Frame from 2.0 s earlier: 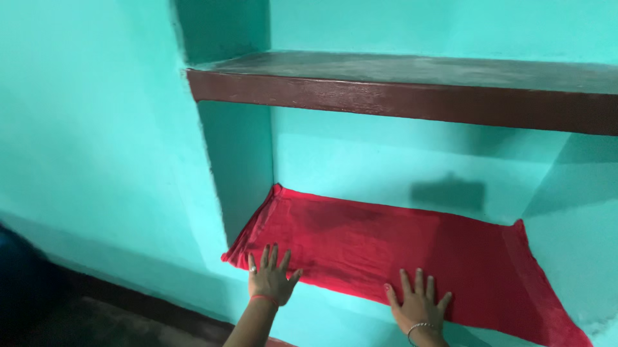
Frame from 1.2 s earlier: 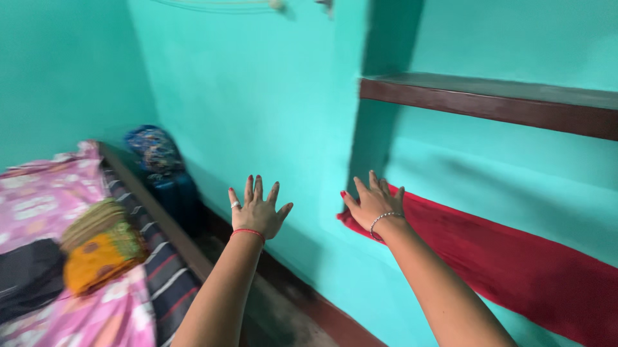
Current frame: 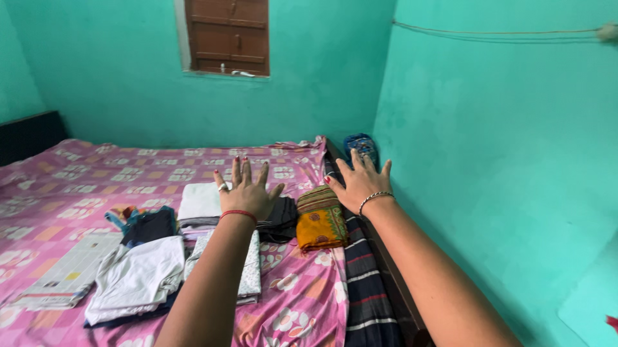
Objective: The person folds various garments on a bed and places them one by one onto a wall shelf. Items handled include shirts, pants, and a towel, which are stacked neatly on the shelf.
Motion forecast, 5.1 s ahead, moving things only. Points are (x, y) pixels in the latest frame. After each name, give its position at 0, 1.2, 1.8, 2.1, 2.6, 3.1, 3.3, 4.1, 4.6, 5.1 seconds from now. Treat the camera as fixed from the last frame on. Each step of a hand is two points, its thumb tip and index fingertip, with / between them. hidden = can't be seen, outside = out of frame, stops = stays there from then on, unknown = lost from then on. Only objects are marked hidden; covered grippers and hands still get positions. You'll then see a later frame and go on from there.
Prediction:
white floral print shirt: (241, 265) (241, 265) (241, 265) (241, 265) (240, 271) (238, 270) (243, 270) (246, 256) (266, 219) (354, 217)
left hand: (282, 186)/(266, 161) (123, 169)/(109, 154) (166, 206)/(157, 197) (202, 227)/(202, 215) (207, 225)/(203, 221) (205, 228)/(207, 230) (205, 236)/(207, 228) (207, 221)/(217, 212) (223, 181)/(237, 172) (293, 165)/(313, 150)
right hand: (330, 179)/(340, 158) (197, 162)/(209, 150) (230, 208)/(238, 197) (251, 250)/(263, 238) (250, 259)/(261, 250) (246, 253)/(260, 249) (247, 249)/(256, 247) (245, 240)/(260, 233) (256, 208)/(274, 196) (339, 217)/(367, 193)

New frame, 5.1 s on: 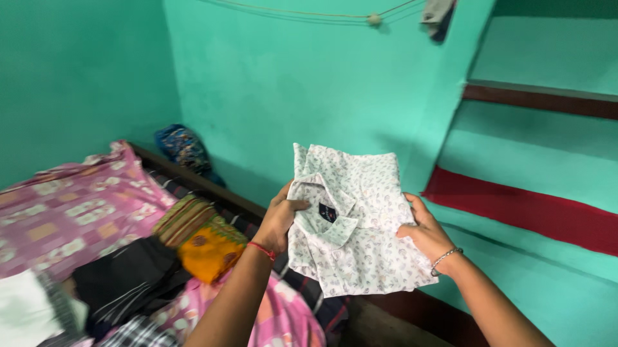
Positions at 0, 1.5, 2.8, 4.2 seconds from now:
white floral print shirt: (352, 222) (513, 198) (467, 189) (468, 186)
left hand: (307, 205)/(306, 178) (489, 177)/(492, 164) (455, 177)/(452, 167) (468, 178)/(457, 172)
right hand: (399, 231)/(396, 197) (551, 200)/(548, 184) (487, 197)/(489, 193) (472, 183)/(474, 177)

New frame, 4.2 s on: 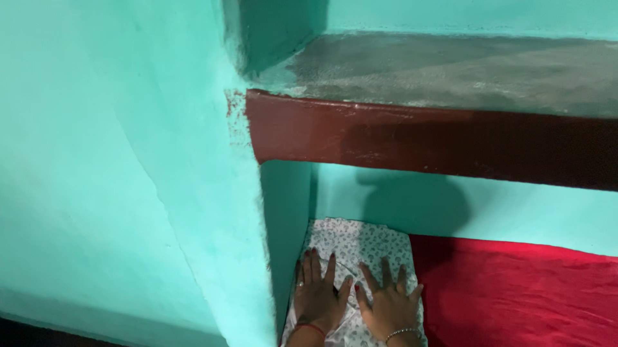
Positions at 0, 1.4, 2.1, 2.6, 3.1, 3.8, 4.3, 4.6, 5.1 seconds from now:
white floral print shirt: (354, 281) outside stops
left hand: (350, 279)/(329, 255) (367, 301)/(326, 242) outside unknown
right hand: (358, 291)/(363, 263) (404, 267)/(414, 219) outside unknown

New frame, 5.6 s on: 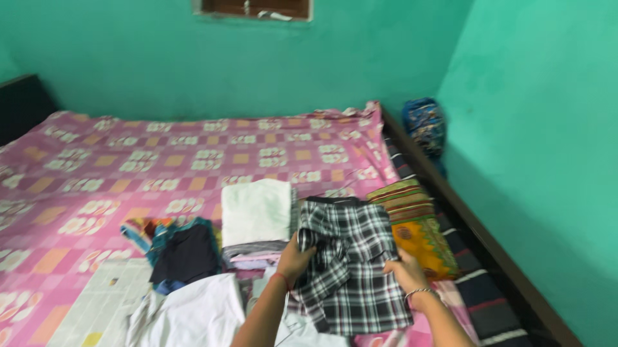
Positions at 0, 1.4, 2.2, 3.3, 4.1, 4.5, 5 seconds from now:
black and white plaid shirt: (351, 267) hidden outside outside outside outside outside
left hand: (315, 249)/(308, 232) outside outside outside outside outside outside

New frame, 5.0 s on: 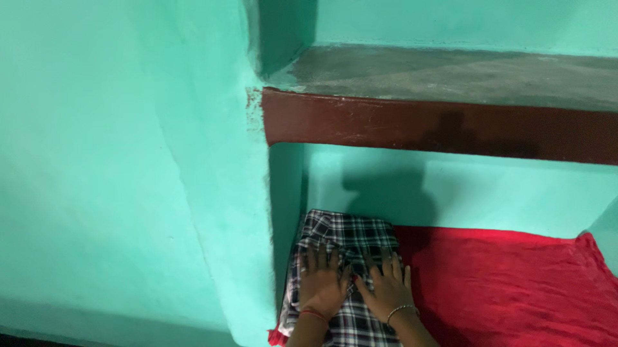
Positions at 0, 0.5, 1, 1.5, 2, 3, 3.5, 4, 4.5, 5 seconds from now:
black and white plaid shirt: (350, 273) (367, 291) stops
left hand: (349, 270)/(335, 250) (343, 280)/(334, 254) (392, 213)/(372, 177) (364, 284)/(322, 240) outside unknown
right hand: (356, 278)/(369, 254) (374, 290)/(383, 264) (436, 221)/(444, 189) (423, 239)/(418, 204) outside unknown

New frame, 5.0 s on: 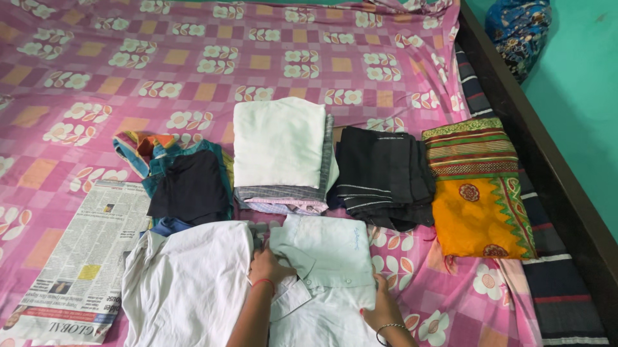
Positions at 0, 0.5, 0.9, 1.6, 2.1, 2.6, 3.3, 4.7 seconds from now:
pale blue-white collared shirt: (326, 284) (321, 286) (353, 264) (354, 261) (394, 256) outside hidden outside
left hand: (294, 273)/(268, 240) (288, 272)/(279, 237) (311, 244)/(306, 213) (322, 263)/(318, 256) (349, 238)/(356, 226) outside unknown
right hand: (364, 311)/(377, 277) (354, 291)/(361, 269) (392, 279)/(407, 267) (385, 288)/(379, 282) (444, 292)/(431, 263) outside unknown

